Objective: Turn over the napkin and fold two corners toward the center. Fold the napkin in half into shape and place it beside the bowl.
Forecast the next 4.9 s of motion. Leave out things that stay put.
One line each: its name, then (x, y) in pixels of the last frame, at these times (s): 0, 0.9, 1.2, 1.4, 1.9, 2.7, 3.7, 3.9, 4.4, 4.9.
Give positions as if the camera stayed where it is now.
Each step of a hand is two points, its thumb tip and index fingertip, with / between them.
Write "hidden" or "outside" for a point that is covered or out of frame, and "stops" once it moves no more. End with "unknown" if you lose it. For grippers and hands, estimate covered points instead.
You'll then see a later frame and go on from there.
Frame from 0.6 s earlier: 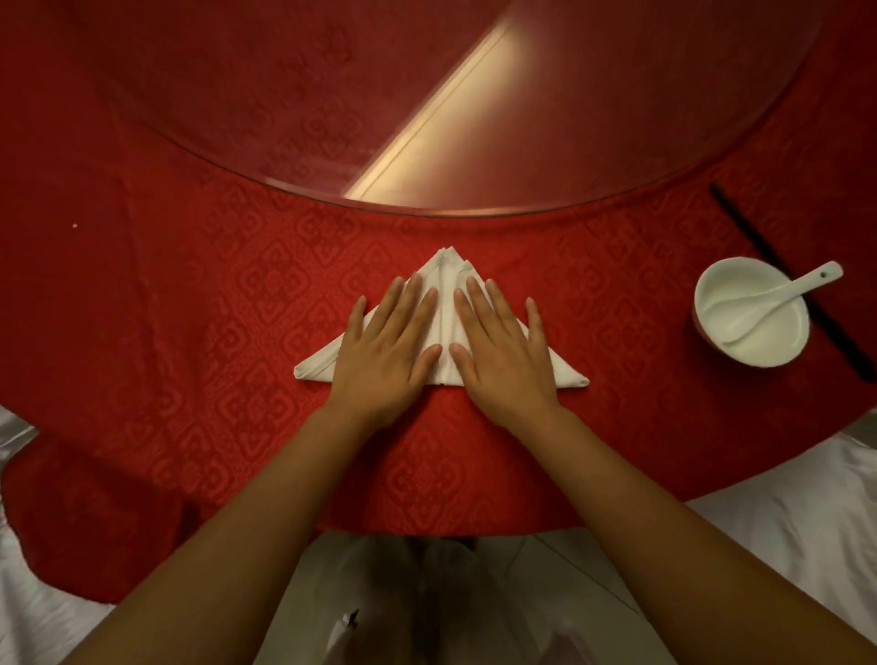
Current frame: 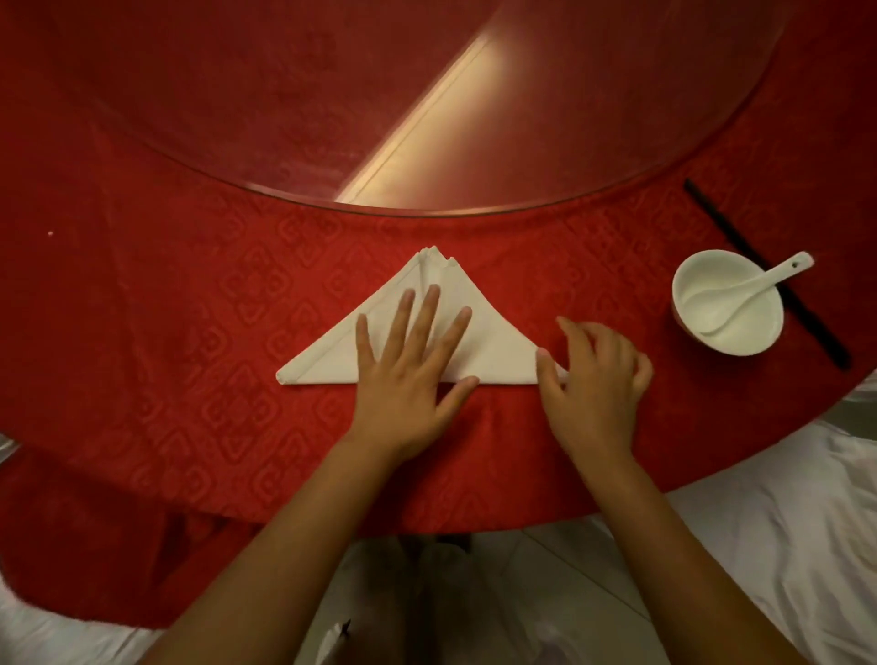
white cloth napkin: (428, 333) (405, 336) (371, 323) (363, 324) (363, 331) (372, 334) (405, 348) (440, 319) (544, 265) (678, 346)
left hand: (473, 371)/(461, 304) (358, 293)/(393, 307) (347, 306)/(361, 331) (319, 338)/(333, 325) (306, 349)/(295, 287) (348, 356)/(343, 287) (362, 339)/(323, 325) (396, 292)/(392, 293) (508, 201)/(522, 193) (660, 243)/(666, 241)
right hand: (544, 349)/(562, 319) (476, 320)/(472, 316) (344, 344)/(346, 327) (321, 371)/(316, 315) (387, 302)/(388, 241) (383, 320)/(374, 256) (438, 317)/(421, 309) (481, 302)/(463, 296) (605, 282)/(599, 262) (777, 428)/(793, 402)

